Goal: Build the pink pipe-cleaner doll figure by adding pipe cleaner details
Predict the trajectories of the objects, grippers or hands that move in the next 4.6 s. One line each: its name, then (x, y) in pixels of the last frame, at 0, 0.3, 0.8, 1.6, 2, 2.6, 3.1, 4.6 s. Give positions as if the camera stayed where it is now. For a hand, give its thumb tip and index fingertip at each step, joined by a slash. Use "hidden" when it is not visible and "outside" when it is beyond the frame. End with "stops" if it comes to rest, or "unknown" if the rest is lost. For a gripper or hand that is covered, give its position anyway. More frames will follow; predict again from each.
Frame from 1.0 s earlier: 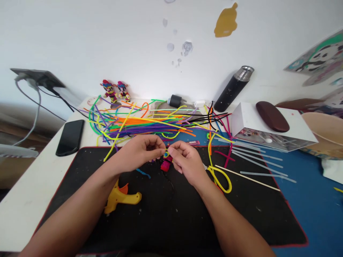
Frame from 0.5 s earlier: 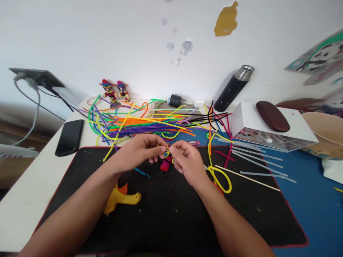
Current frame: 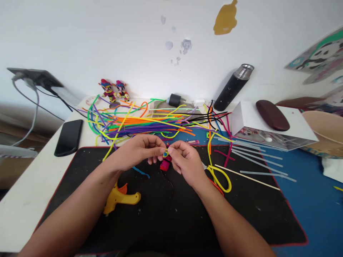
left hand: (171, 152)/(164, 154) (168, 155)/(163, 158) (167, 160)/(162, 161) (168, 156)/(160, 157) (169, 153)/(161, 154) stops
right hand: (167, 147)/(171, 153) (165, 149)/(169, 156) (163, 152)/(167, 157) (167, 147)/(168, 154) (168, 147)/(169, 152) (170, 147)/(168, 150) (168, 150)/(168, 151) (171, 147)/(170, 151)

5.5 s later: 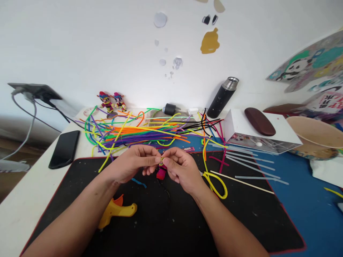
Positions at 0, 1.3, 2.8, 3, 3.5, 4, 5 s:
small yellow pipe cleaner loop: (161, 161) (161, 161) (165, 152) (159, 146) (162, 148) (165, 157) (163, 159)
left hand: (165, 161)/(158, 164) (164, 160)/(158, 167) (168, 153)/(160, 156) (161, 145)/(155, 151) (164, 148)/(157, 154) (169, 155)/(162, 161) (168, 157)/(160, 164)
right hand: (163, 158)/(164, 159) (163, 159)/(164, 160) (169, 151)/(168, 155) (170, 150)/(167, 157) (168, 151)/(166, 156) (167, 152)/(165, 155) (165, 156)/(167, 159)

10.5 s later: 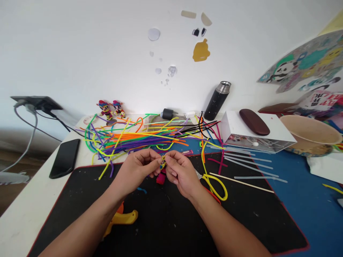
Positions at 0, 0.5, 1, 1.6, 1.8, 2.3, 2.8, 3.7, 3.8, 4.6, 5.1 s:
small yellow pipe cleaner loop: (163, 158) (162, 156) (158, 152) (160, 154) (160, 154) (160, 153) (159, 141) (165, 147) (165, 148) stops
left hand: (169, 161)/(161, 164) (165, 158)/(159, 161) (159, 153)/(154, 157) (161, 155)/(157, 159) (160, 155)/(156, 159) (162, 154)/(155, 158) (162, 144)/(156, 146) (169, 149)/(161, 153) (168, 150)/(162, 154) stops
right hand: (166, 156)/(166, 160) (167, 154)/(166, 160) (176, 147)/(174, 155) (173, 148)/(172, 156) (173, 149)/(171, 157) (171, 149)/(170, 158) (166, 146)/(166, 154) (169, 144)/(169, 151) (167, 145)/(168, 152) (165, 148)/(167, 153) (166, 148)/(168, 152)

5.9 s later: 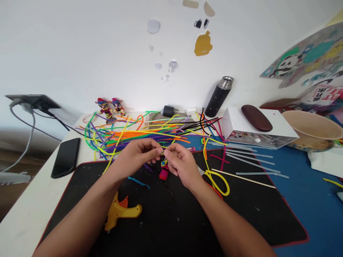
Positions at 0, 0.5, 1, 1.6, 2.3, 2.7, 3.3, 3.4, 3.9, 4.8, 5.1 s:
small yellow pipe cleaner loop: (163, 151) (164, 151) (164, 149) (162, 152) (162, 152) (161, 153) (161, 153) (159, 153) (156, 147) (155, 146) (153, 144)
scissors with red and yellow handles: (211, 177) (211, 177) (211, 177) (211, 177) (211, 177) (211, 177) (211, 177) (211, 177) (211, 177) (204, 180) (209, 186)
left hand: (167, 149)/(162, 154) (168, 153)/(162, 156) (168, 150)/(161, 154) (165, 153)/(160, 156) (165, 152)/(160, 155) (163, 153)/(159, 156) (161, 154)/(156, 158) (160, 152)/(155, 156) (157, 147)/(153, 152) (155, 146)/(152, 150) (155, 146)/(151, 148)
right hand: (164, 149)/(167, 155) (165, 148)/(167, 153) (165, 149)/(166, 152) (163, 150)/(165, 155) (163, 151)/(165, 154) (162, 151)/(165, 156) (160, 151)/(163, 156) (162, 150)/(165, 155) (195, 175)/(195, 171) (212, 188)/(206, 177) (204, 189)/(203, 179)

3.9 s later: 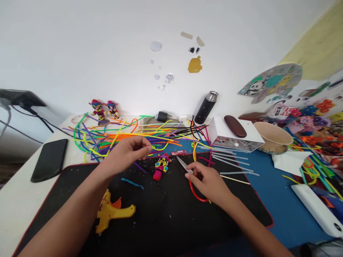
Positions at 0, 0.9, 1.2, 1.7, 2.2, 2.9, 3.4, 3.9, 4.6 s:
small yellow pipe cleaner loop: (153, 148) (153, 146) (151, 144) (151, 141) (143, 135) (149, 141) (152, 143) (153, 143) (155, 146)
scissors with red and yellow handles: (192, 176) (194, 178) (198, 182) (170, 168) (156, 163) (152, 163) (156, 161) (157, 162) (160, 164)
left hand: (155, 148)/(150, 152) (154, 147)/(150, 150) (153, 146)/(148, 148) (152, 140)/(146, 145) (142, 134)/(139, 140) (146, 140)/(145, 143) (149, 143)/(148, 146) (149, 143)/(149, 147) (151, 146)/(150, 149)
right hand: (186, 174)/(186, 171) (201, 185)/(195, 176) (194, 186)/(193, 178) (184, 173)/(170, 161) (171, 169)/(158, 155) (158, 161)/(151, 153) (158, 159)/(151, 152) (158, 160)/(151, 155) (158, 162)/(154, 161)

